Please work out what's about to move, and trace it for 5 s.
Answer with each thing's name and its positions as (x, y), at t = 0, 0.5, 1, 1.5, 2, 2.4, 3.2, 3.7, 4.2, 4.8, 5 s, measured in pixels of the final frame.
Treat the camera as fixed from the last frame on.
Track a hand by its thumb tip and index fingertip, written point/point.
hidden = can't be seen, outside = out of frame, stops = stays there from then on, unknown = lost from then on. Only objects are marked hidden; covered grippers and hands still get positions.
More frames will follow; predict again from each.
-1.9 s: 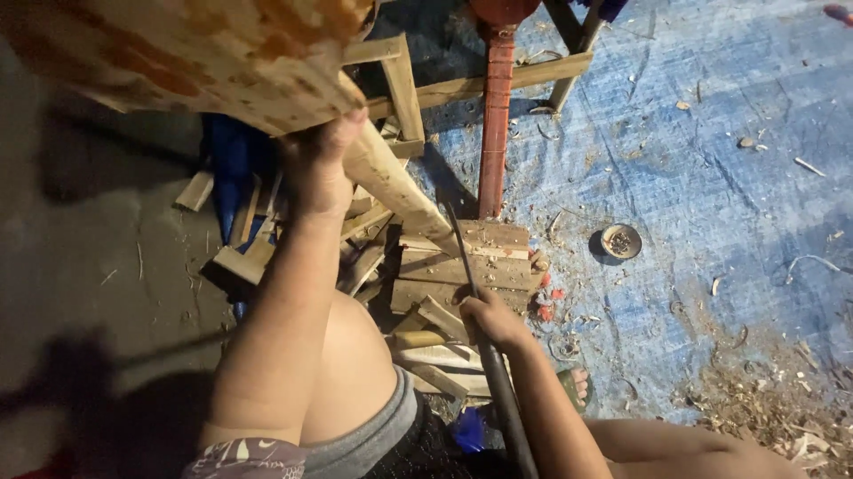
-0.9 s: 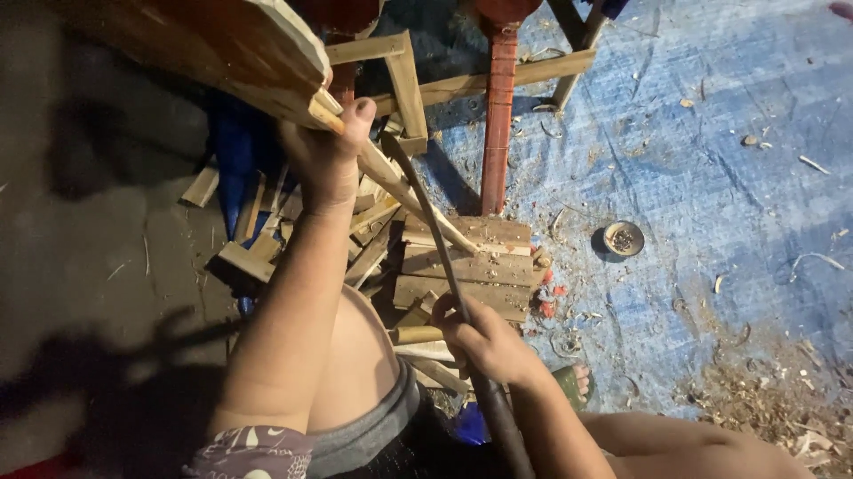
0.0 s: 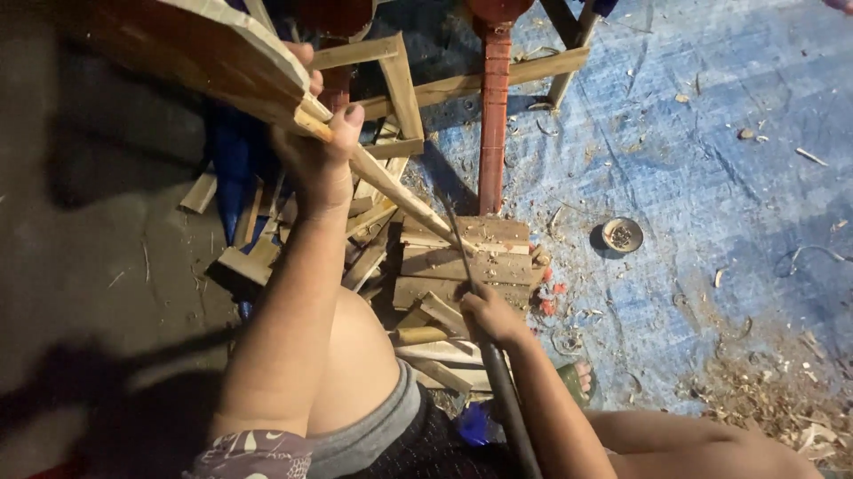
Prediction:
unfinished wooden guitar-shaped piece: (357, 157) (355, 160) (364, 160) (371, 165) (367, 168) (373, 163) (306, 103) (309, 123) (303, 118) (312, 113) (305, 126)
long-handled machete: (473, 285) (473, 284) (466, 285) (463, 290) (474, 286) (467, 287) (470, 288) (454, 304) (476, 295) (459, 283) (461, 291)
left hand: (349, 118)/(309, 75) (346, 124)/(314, 91) (356, 114)/(330, 82) (363, 120)/(346, 97) (375, 119)/(330, 99) (368, 121)/(333, 77) (345, 115)/(306, 44) (353, 122)/(321, 70) (346, 119)/(320, 69) (350, 110)/(333, 81) (349, 116)/(332, 99)
right hand: (462, 306)/(454, 304) (461, 303)/(454, 302) (456, 308)/(448, 305) (454, 313)/(448, 311) (467, 305)/(457, 300) (459, 312)/(447, 305) (463, 313)/(451, 306) (452, 333)/(435, 326) (463, 321)/(454, 315) (455, 314)/(444, 308) (456, 311)/(448, 308)

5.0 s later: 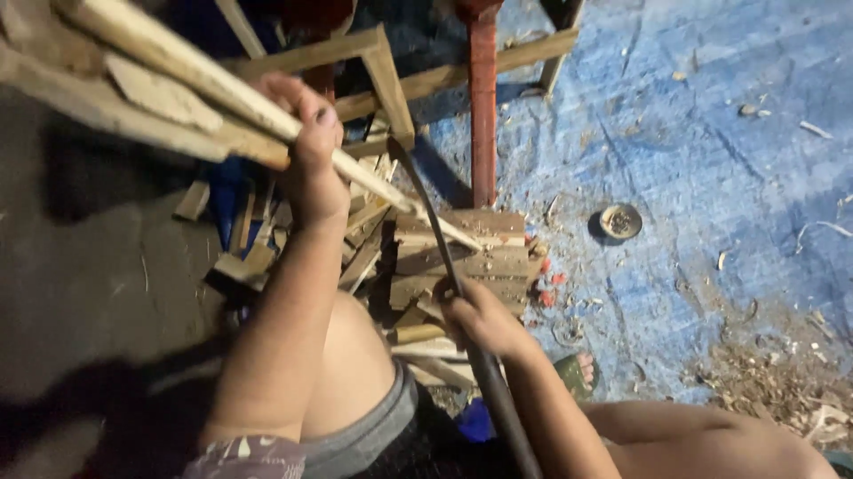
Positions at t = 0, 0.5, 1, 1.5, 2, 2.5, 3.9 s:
unfinished wooden guitar-shaped piece: (283, 126) (276, 124) (257, 116) (252, 111) (260, 109) (260, 100) (297, 117)
long-handled machete: (456, 286) (461, 273) (462, 267) (473, 272) (466, 264) (473, 265) (466, 255)
left hand: (327, 115)/(308, 97) (319, 121)/(305, 100) (297, 109)/(270, 80) (287, 89)/(246, 82) (299, 98)/(242, 84) (295, 94)/(255, 80) (288, 84)/(290, 79)
right hand: (452, 307)/(444, 304) (456, 299)/(446, 296) (455, 289)/(447, 287) (461, 290)/(456, 290) (457, 280)/(448, 278) (462, 280)/(454, 275) (457, 269)/(451, 266)

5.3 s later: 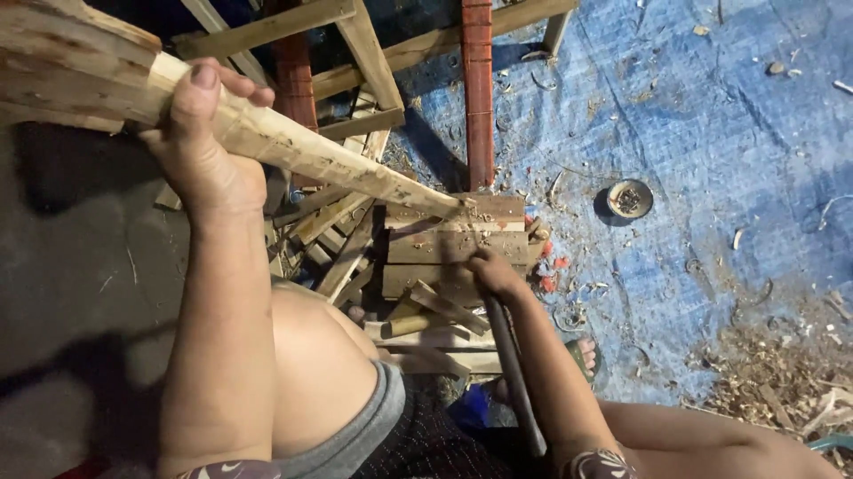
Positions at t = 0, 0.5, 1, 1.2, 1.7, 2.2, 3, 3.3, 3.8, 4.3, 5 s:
unfinished wooden guitar-shaped piece: (233, 122) (211, 123) (199, 127) (200, 127) (202, 125) (199, 126) (202, 127) (196, 125) (202, 132) (199, 135) (188, 136)
long-handled machete: (480, 249) (457, 250) (471, 254) (460, 254) (459, 249) (446, 247) (464, 249) (465, 243) (469, 250) (480, 254) (448, 253)
left hand: (209, 79)/(212, 71) (167, 77)/(134, 47) (158, 85)/(141, 65) (153, 82)/(141, 70) (131, 72)/(104, 76) (119, 72)/(105, 82) (129, 72)/(115, 84) (120, 70)/(113, 80) (123, 74)/(113, 86) (123, 76)/(111, 87) (112, 85)/(128, 74)
right hand: (467, 264)/(461, 266) (449, 265)/(443, 263) (459, 270)/(454, 270) (453, 271)/(445, 270) (451, 269)/(444, 267) (443, 267)/(435, 264) (454, 265)/(446, 262) (452, 265)/(443, 261) (461, 266)/(452, 264) (468, 265)/(463, 268) (440, 271)/(430, 266)

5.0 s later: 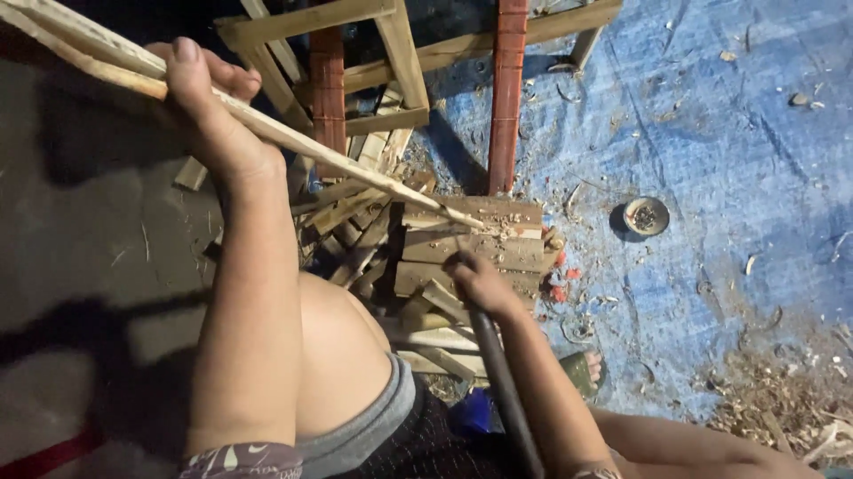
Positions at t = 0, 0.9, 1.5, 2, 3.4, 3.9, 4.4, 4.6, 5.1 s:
unfinished wooden guitar-shaped piece: (240, 112) (257, 117) (237, 105) (254, 95) (256, 91) (253, 96) (265, 103) (268, 96) (255, 83)
long-handled machete: (465, 253) (471, 257) (479, 252) (480, 250) (462, 277) (460, 264) (444, 282) (470, 270) (488, 262)
left hand: (177, 54)/(188, 45) (222, 68)/(230, 37) (289, 103)/(285, 67) (316, 124)/(319, 76) (330, 124)/(361, 42) (311, 122)/(347, 49) (337, 104)/(342, 68) (320, 94)/(327, 39) (322, 79)/(317, 45)
right hand: (456, 270)/(446, 264) (463, 268)/(454, 264) (464, 267)/(455, 264) (468, 266)/(458, 261) (457, 299)/(440, 288) (451, 289)/(438, 283) (440, 307)/(424, 303) (461, 291)/(446, 283) (478, 283)/(468, 279)

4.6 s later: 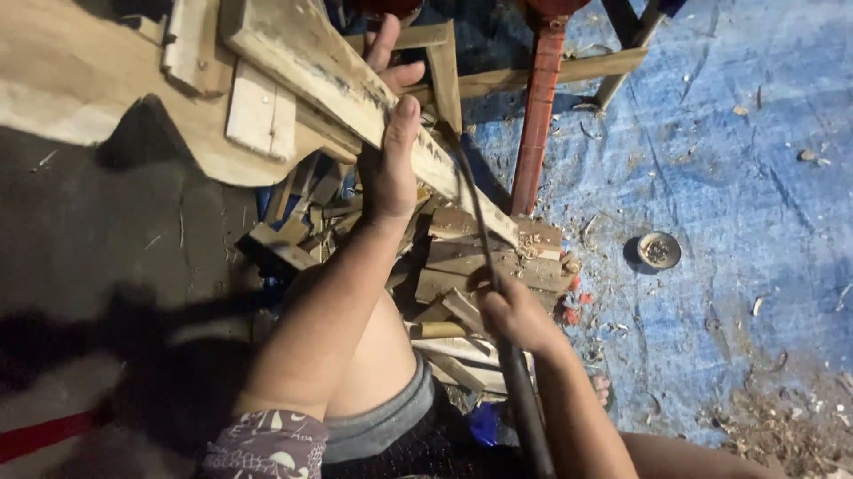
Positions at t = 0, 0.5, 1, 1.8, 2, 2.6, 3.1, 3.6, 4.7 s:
unfinished wooden guitar-shaped piece: (360, 101) (353, 89) (328, 88) (344, 103) (348, 110) (376, 127) (384, 122) (381, 123) (327, 97)
left hand: (407, 103)/(415, 60) (410, 92)/(408, 64) (358, 78)/(374, 72) (364, 114)/(386, 51) (375, 138)/(412, 58) (387, 174)/(446, 100) (408, 167)/(461, 119) (410, 166)/(457, 123) (363, 108)/(372, 75)
right hand: (485, 299)/(471, 290) (495, 296)/(484, 292) (481, 285)/(473, 285) (489, 281)/(485, 285) (491, 287)/(487, 287) (493, 283)/(491, 284) (485, 280)/(482, 282) (485, 281)/(481, 283) (494, 279)/(489, 280)

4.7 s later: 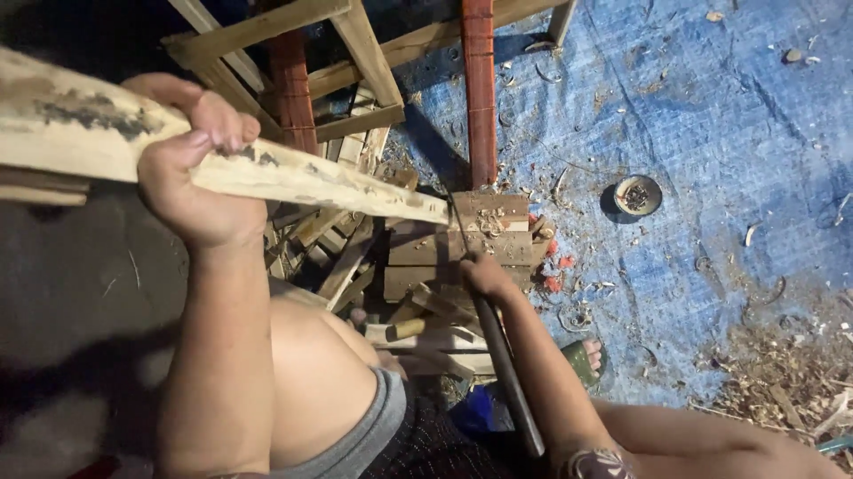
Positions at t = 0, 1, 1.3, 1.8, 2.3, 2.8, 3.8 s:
unfinished wooden guitar-shaped piece: (133, 133) (99, 122) (100, 117) (103, 113) (122, 118) (123, 120) (110, 124)
left hand: (192, 134)/(190, 93) (150, 116)/(141, 81) (150, 111)/(140, 74) (159, 112)/(147, 76) (180, 120)/(167, 88) (171, 111)/(158, 83) (153, 108)/(146, 84)
right hand: (462, 263)/(459, 263) (453, 272)/(453, 245) (441, 266)/(438, 264) (444, 263)/(441, 262) (448, 268)/(444, 269) (449, 268)/(446, 267) (459, 274)/(454, 274)

